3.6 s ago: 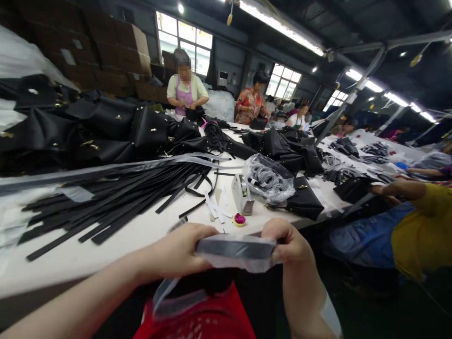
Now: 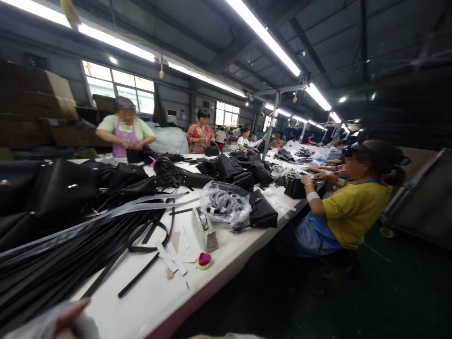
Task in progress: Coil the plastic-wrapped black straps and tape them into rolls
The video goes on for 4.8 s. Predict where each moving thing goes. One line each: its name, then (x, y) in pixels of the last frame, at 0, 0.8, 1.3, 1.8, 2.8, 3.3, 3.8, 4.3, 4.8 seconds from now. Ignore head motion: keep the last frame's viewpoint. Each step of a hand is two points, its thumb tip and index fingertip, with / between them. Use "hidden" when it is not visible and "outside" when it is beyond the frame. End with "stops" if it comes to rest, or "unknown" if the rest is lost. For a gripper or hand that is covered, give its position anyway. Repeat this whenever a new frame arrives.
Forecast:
plastic-wrapped black strap: hidden (54, 327) (116, 337) (56, 332) outside outside outside outside outside
white paper strip: hidden hidden hidden hidden hidden hidden (151, 267) (160, 260) (150, 268)

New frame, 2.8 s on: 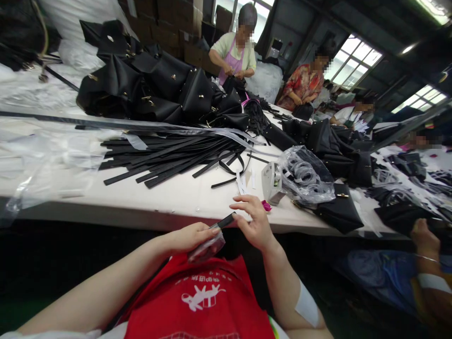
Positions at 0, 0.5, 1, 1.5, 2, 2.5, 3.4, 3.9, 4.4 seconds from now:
plastic-wrapped black strap: (210, 242) (206, 241) (210, 246) (205, 258) (202, 260) (199, 260) (201, 262) (207, 258) (203, 263)
white paper strip: hidden hidden (239, 184) (242, 183) (243, 184) (219, 250) (204, 245) (212, 247) (207, 246)
left hand: (221, 228)/(215, 252) (206, 221)/(208, 235) (212, 224)/(215, 228) (214, 235)/(209, 246) (211, 238)/(209, 243) (206, 236)/(206, 242) (207, 240)/(208, 248) (213, 254)/(214, 251) (209, 245)/(208, 250)
right hand: (235, 217)/(229, 211) (213, 232)/(213, 244) (212, 237)/(214, 243) (246, 192)/(244, 191) (247, 198)/(244, 190) (219, 252)/(216, 257) (208, 241)/(210, 243) unknown

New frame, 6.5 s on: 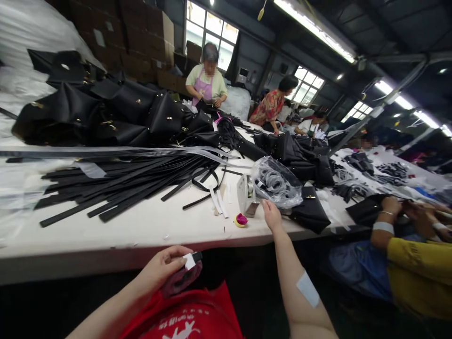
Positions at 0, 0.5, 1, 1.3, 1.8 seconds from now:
plastic-wrapped black strap: (184, 274) (183, 276) (183, 277) (179, 273) (187, 256)
piece of clear tape: hidden hidden hidden (252, 213) (231, 228)
left hand: (190, 256)/(191, 257) (185, 270)/(191, 264) (190, 264)/(191, 262) (187, 258)/(189, 257) (193, 255)/(195, 250)

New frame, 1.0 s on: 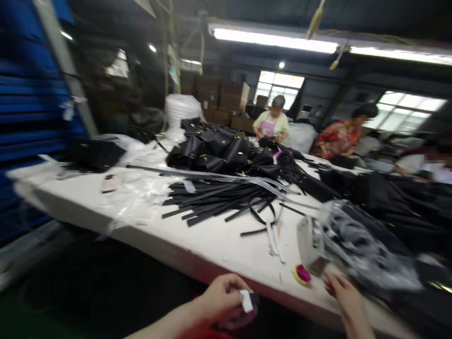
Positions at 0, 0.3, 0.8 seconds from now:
plastic-wrapped black strap: (240, 312) (239, 305) (247, 290)
white paper strip: (246, 301) (243, 295) (252, 292)
piece of clear tape: hidden (323, 272) (296, 281)
left hand: (249, 300)/(248, 299) (249, 291)/(247, 292) (253, 292)/(254, 287)
right hand: (329, 272)/(327, 284) (324, 266)/(325, 277) (303, 286)/(298, 290)

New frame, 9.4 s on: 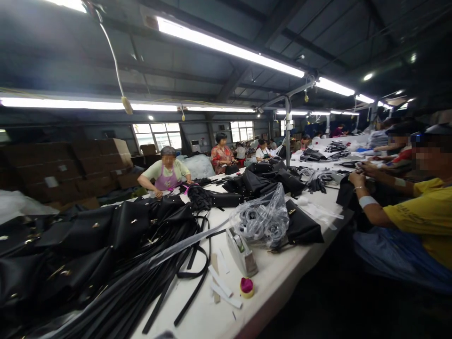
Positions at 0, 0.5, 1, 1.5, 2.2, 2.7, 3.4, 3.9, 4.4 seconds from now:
plastic-wrapped black strap: hidden outside outside outside outside (145, 331) outside outside outside

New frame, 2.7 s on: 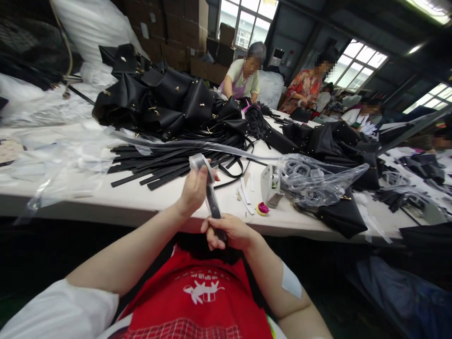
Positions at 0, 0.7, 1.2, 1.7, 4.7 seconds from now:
plastic-wrapped black strap: (205, 179) (212, 223) (197, 261) (191, 257) hidden
left hand: (204, 167)/(216, 172) (215, 212)/(213, 235) (205, 233)/(209, 238) (198, 233)/(201, 241) unknown
right hand: (212, 218)/(205, 231) (220, 218)/(217, 214) (206, 243)/(211, 243) (247, 190)/(246, 191) unknown

